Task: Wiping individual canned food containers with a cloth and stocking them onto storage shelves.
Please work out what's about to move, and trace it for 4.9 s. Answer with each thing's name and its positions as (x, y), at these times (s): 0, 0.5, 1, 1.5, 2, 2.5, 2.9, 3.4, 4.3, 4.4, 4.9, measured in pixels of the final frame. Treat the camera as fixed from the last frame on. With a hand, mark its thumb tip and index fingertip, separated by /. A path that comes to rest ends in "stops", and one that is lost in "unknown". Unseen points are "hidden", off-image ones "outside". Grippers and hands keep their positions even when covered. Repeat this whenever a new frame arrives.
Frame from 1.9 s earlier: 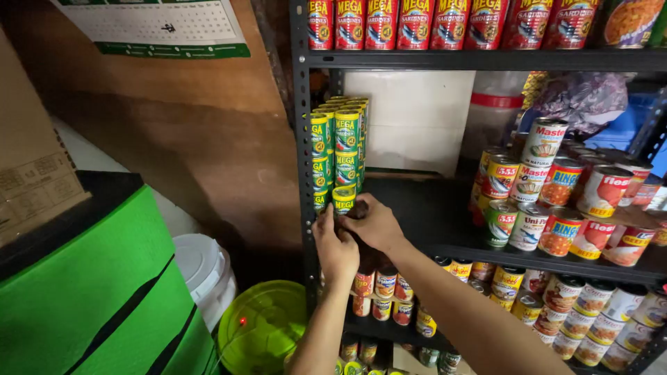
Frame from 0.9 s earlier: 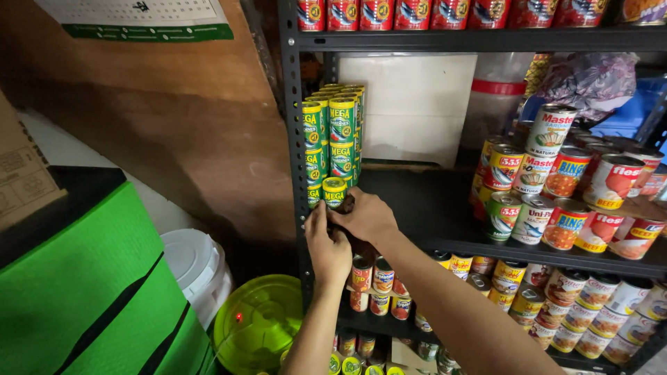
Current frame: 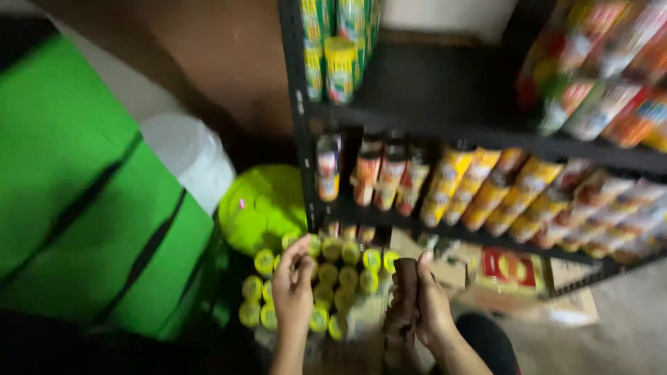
green and yellow Mega sardine can: hidden hidden hidden hidden (350, 322) (375, 305) hidden hidden (363, 308) (363, 307) (364, 301)
dark brown cloth: (402, 302) (392, 330) (380, 353) (375, 371) (385, 347) (424, 289) (352, 303) (352, 300) (372, 289) (366, 304) (373, 290)
left hand: (310, 263)/(308, 242) (326, 307)/(328, 289) (356, 362)/outside (357, 363)/(342, 347) (363, 312)/(344, 320) (371, 306)/(383, 293) (344, 308)/(353, 306) (339, 298)/(345, 296) (358, 288)/(351, 294) (351, 285)/(357, 292) (357, 285)/(353, 289)
right hand: (431, 255)/(400, 275) (409, 295)/(390, 307) (366, 330)/(371, 321) (359, 367)/(360, 333) (372, 334)/(365, 315) (431, 280)/(428, 275) (348, 319)/(341, 286) (350, 312)/(350, 277) (367, 287)/(366, 262) (365, 308)/(363, 276) (366, 294)/(371, 265)

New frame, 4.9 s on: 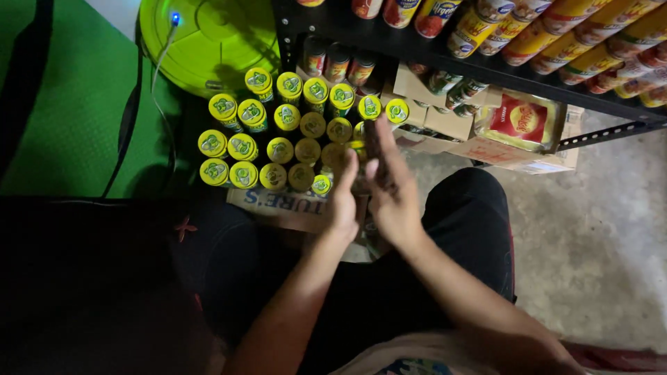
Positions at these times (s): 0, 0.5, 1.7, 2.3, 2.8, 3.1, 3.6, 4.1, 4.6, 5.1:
green and yellow Mega sardine can: (359, 165) (352, 158) hidden hidden hidden (321, 147) (327, 163) (358, 155) (342, 147) (328, 140)
dark brown cloth: (375, 154) (374, 160) (347, 165) (348, 169) (354, 164) (343, 185) (346, 181) (373, 157) (368, 155) (384, 168)
left hand: (353, 143)/(341, 141) (333, 135)/(336, 135) (313, 127)/(332, 130) (318, 143)/(334, 143) (321, 146)/(342, 150) (291, 123)/(318, 128) (311, 132)/(334, 146) (350, 129)/(349, 129) (356, 151)/(358, 146) (299, 127)/(324, 121)
right hand: (365, 159)/(378, 116) (365, 160)/(373, 121) (322, 166)/(319, 120) (331, 175)/(324, 129) (336, 160)/(336, 114) (342, 199)/(326, 160) (335, 179)/(328, 139) (370, 145)/(377, 101) (364, 154)/(365, 110) (419, 140)/(410, 126)

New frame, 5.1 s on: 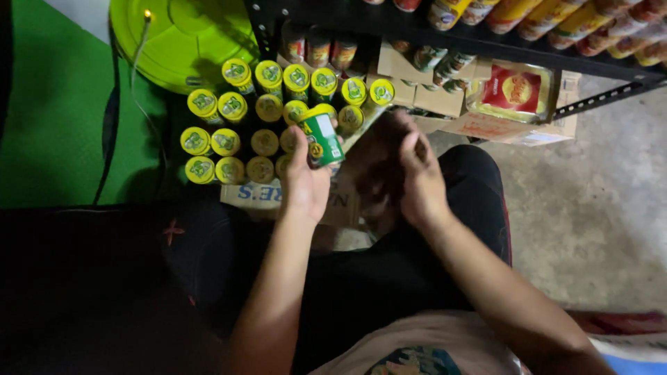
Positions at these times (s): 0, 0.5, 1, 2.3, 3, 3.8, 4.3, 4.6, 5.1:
green and yellow Mega sardine can: (321, 136) (338, 140) (331, 130) (327, 138) (335, 137) (344, 157) (342, 156) (341, 149) (343, 142)
dark brown cloth: (379, 161) (369, 147) (361, 161) (362, 156) (399, 150) (373, 162) (369, 162) (376, 171) (386, 168)
left hand: (289, 125)/(316, 117) (320, 129)/(349, 136) (315, 132)/(332, 125) (305, 133)/(329, 133) (346, 140)/(335, 133) (369, 170)/(355, 131) (365, 169)/(357, 135) (358, 162)/(346, 126) (360, 154)/(342, 116)
right hand: (413, 130)/(404, 116) (359, 146)/(350, 128) (357, 168)/(340, 142) (366, 168)/(345, 140) (399, 149)/(392, 136) (367, 178)/(355, 139) (386, 174)/(349, 137) (370, 188)/(354, 150) (398, 182)/(359, 148)

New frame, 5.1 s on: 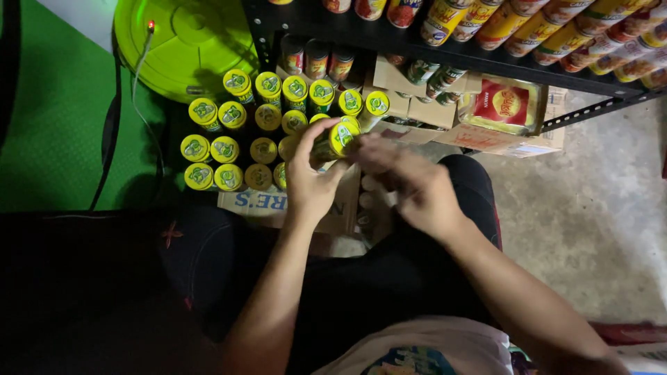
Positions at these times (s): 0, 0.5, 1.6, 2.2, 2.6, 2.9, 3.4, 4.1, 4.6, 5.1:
green and yellow Mega sardine can: (337, 143) (342, 144) outside outside outside outside outside hidden hidden hidden
dark brown cloth: (379, 167) (391, 157) outside outside outside outside outside (334, 176) (353, 183) (381, 194)
left hand: (354, 156)/(335, 119) (361, 151)/(329, 113) outside unknown
right hand: (392, 181)/(352, 147) (360, 158)/(369, 127) outside outside outside outside outside (325, 185)/(335, 174) (315, 163)/(313, 170) (346, 178)/(348, 176)

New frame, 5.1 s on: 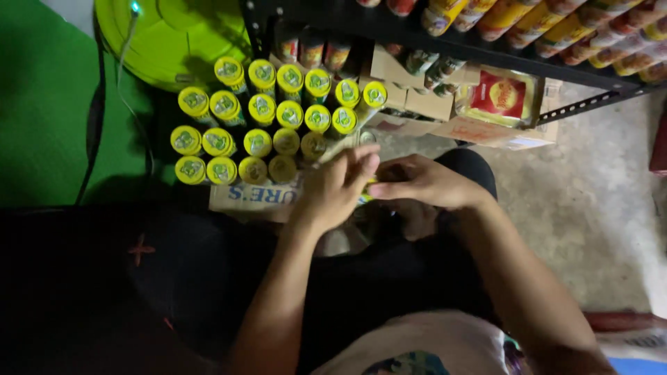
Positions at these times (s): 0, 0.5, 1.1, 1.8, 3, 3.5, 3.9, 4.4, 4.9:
green and yellow Mega sardine can: (366, 191) (351, 173) (350, 154) (352, 156) (376, 146) (363, 143) (367, 143) (372, 139) (345, 144)
dark brown cloth: (409, 208) (397, 168) (395, 142) (379, 177) (394, 172) (385, 158) (388, 158) (400, 153) (377, 155)
left hand: (378, 159)/(376, 151) (353, 139)/(356, 140) (345, 133)/(348, 125) (332, 137)/(348, 136) (488, 260)/(479, 232) unknown
right hand: (371, 191)/(369, 187) (410, 125)/(395, 132) (409, 128)/(392, 124) (368, 189)/(372, 145) (395, 160)/(414, 132) (368, 147)/(388, 105) (375, 143)/(392, 108) (374, 150)/(392, 109) (361, 159)/(377, 113)

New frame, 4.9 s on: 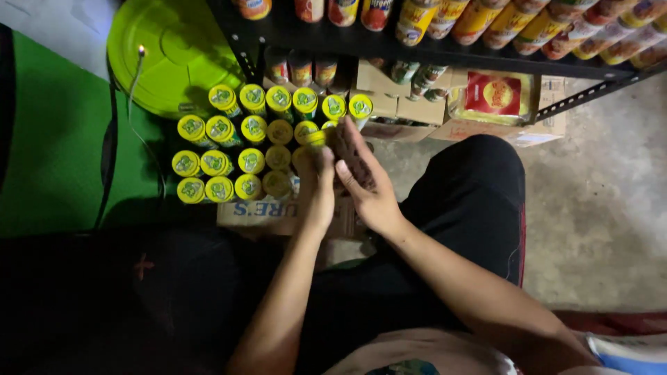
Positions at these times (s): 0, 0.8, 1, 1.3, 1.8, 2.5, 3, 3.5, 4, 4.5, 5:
green and yellow Mega sardine can: (322, 151) (298, 142) (321, 156) (294, 143) (294, 136) (324, 142) (309, 134) (302, 132) (319, 126) (327, 140) (335, 154)
dark brown cloth: (351, 158) (319, 162) (333, 150) (307, 168) (307, 169) (342, 149) (327, 168) (315, 173) (327, 159) (327, 158) (349, 149)
left hand: (323, 146)/(313, 141) (282, 137)/(309, 133) (308, 150)/(328, 143) (274, 151)/(285, 147) (274, 144)/(297, 133) (320, 120)/(315, 134) (291, 131)/(315, 123) (284, 130)/(291, 124) (306, 138)/(320, 126) (312, 140)/(319, 146) (321, 137)/(325, 152)
right hand: (336, 164)/(346, 118) (314, 176)/(313, 132) (321, 154)/(321, 113) (309, 194)/(293, 160) (307, 196)/(292, 158) (340, 153)/(335, 117) (325, 182)/(316, 143) (311, 186)/(301, 149) (309, 177)/(304, 136) (319, 170)/(315, 129) (338, 154)/(337, 119)

